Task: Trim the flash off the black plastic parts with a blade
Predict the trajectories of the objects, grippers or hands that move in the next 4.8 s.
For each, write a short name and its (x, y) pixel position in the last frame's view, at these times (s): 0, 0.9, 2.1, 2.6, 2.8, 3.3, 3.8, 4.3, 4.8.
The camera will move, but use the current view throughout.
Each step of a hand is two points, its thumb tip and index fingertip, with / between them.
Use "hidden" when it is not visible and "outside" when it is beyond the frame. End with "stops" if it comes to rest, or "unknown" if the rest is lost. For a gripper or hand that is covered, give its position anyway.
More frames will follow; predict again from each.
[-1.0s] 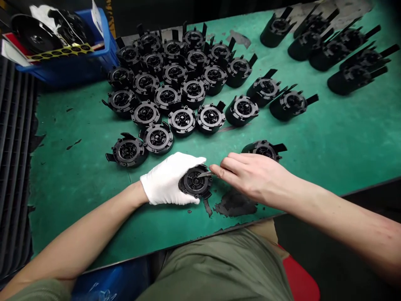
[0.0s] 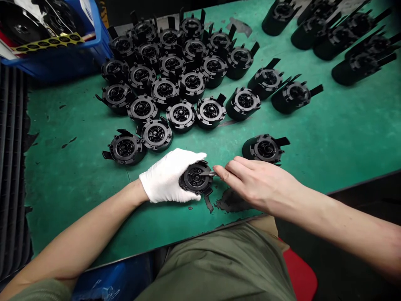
metal craft knife: (214, 173) (215, 178) (212, 175) (213, 175) (219, 165) (215, 177) (212, 176) (212, 177) (208, 187)
left hand: (199, 198)/(206, 156) (200, 198)/(207, 157) (200, 193)/(202, 157) (201, 194)/(202, 157) (203, 199)/(196, 155) (205, 208)/(194, 159) (206, 207)/(194, 159) (207, 208)/(194, 166) (210, 207)/(195, 169)
right hand: (235, 175)/(218, 167) (237, 185)/(219, 173) (236, 178)/(218, 170) (230, 173)/(215, 169) (233, 167)/(221, 161) (222, 184)/(218, 173) (234, 185)/(216, 172) (237, 187)/(217, 172) (234, 194)/(213, 181)

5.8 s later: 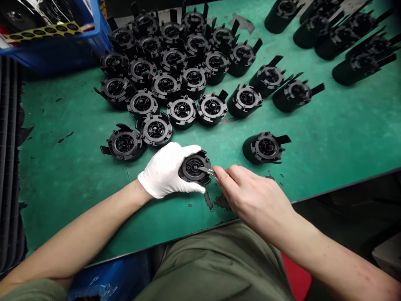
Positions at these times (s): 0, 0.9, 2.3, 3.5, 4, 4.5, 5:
metal craft knife: (213, 172) (220, 166) (222, 168) (217, 171) (213, 169) (214, 173) (217, 189)
left hand: (207, 197)/(199, 149) (205, 192)/(203, 152) (206, 190)/(202, 154) (204, 200)/(208, 151) (204, 199)/(209, 151) (204, 199)/(210, 152) (205, 194)/(205, 153)
right hand: (230, 180)/(217, 171) (228, 171)/(224, 164) (236, 173)/(227, 164) (226, 169)/(223, 169) (223, 164)/(214, 167) (226, 169)/(221, 172) (225, 194)/(221, 188)

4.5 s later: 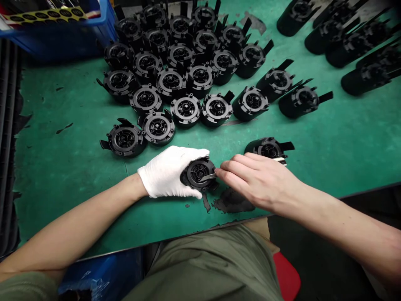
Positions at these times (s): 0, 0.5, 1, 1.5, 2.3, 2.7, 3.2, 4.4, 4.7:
black round plastic part: (199, 174) (199, 168) (195, 165) (197, 172) stops
metal craft knife: (214, 176) (216, 191) (222, 175) (227, 165) (218, 176) (217, 180) (220, 176) (230, 174) (218, 174)
left hand: (202, 201)/(211, 154) (203, 196)/(207, 155) (200, 199)/(190, 176) (198, 203)/(201, 165) (200, 205)/(208, 153) (201, 203)/(207, 153) (200, 203)/(207, 154) (192, 163)/(202, 145) (198, 206)/(209, 151)
right hand: (227, 173)/(221, 175) (223, 197)/(220, 191) (231, 179)/(229, 171) (229, 176)/(229, 170) (229, 183)/(226, 181) (223, 189)/(224, 193) (226, 183)/(225, 180) (235, 179)/(234, 173) (228, 175)/(223, 170)

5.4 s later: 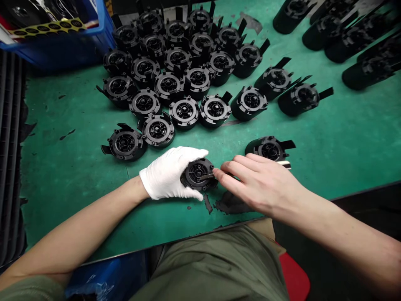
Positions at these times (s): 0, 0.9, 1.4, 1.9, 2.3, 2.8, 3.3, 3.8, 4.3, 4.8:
metal craft knife: (214, 176) (215, 174) (218, 175) (224, 169) (222, 171) (215, 173) (213, 173) (213, 172) (221, 177) (218, 179)
left hand: (202, 200)/(208, 154) (203, 199)/(209, 155) (201, 192)/(208, 154) (201, 203)/(208, 154) (198, 195)/(203, 152) (201, 207)/(209, 160) (202, 206)/(209, 160) (202, 207)/(209, 161) (204, 212)/(204, 155) (204, 210)/(205, 160)
right hand: (227, 174)/(220, 174) (228, 171)/(220, 170) (229, 175)/(224, 173) (235, 172)/(227, 164) (229, 176)/(224, 170) (230, 169)/(221, 170) (227, 169)/(224, 176) (224, 169)/(222, 174) (228, 186)/(225, 178) (222, 186)/(223, 184)

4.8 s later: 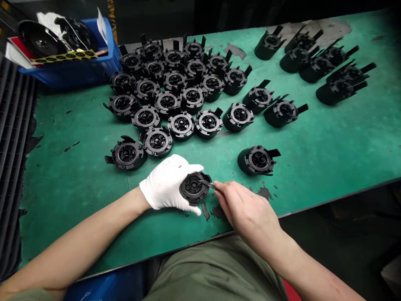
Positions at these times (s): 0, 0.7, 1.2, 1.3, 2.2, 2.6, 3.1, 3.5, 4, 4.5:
metal craft knife: (214, 186) (214, 185) (214, 187) (214, 187) (212, 186) (215, 190) (225, 184) (218, 179) stops
left hand: (201, 217)/(201, 168) (201, 215)/(201, 169) (201, 214)/(201, 167) (201, 214)/(201, 167) (200, 214)/(202, 163) (200, 214)/(202, 164) (201, 210)/(198, 160) (200, 205)/(203, 162) (201, 201)/(203, 164) (199, 202)/(204, 166)
right hand: (218, 193)/(218, 190) (220, 194)/(217, 191) (221, 194)/(218, 194) (221, 195)/(218, 196) (225, 195)/(220, 197) (222, 198)/(218, 193) (229, 193)/(226, 185) (230, 184)/(222, 177) (230, 187)/(221, 180) (228, 178)/(223, 179)

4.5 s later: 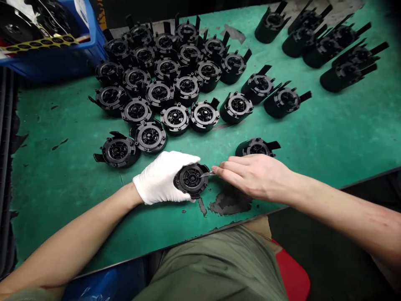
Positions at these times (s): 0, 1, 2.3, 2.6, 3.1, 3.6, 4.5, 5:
black round plastic part: (191, 180) (191, 180) (191, 181) (191, 180) (190, 180) (191, 181) (196, 186) (198, 188)
metal craft knife: (213, 173) (213, 174) (213, 174) (220, 185) (216, 184) (215, 178) (219, 189) (215, 191)
left hand: (196, 197)/(200, 161) (194, 198)/(200, 163) (193, 197)/(200, 163) (195, 196)/(200, 167) (193, 195)/(200, 165) (192, 196)/(199, 165) (200, 216)/(177, 192) (200, 216)/(196, 168)
right hand: (225, 173)/(219, 174) (224, 172)/(221, 174) (227, 172)/(219, 172) (232, 186)/(220, 179) (229, 185)/(217, 176) (230, 174)/(217, 171) (222, 200)/(216, 184) (220, 199)/(217, 180)

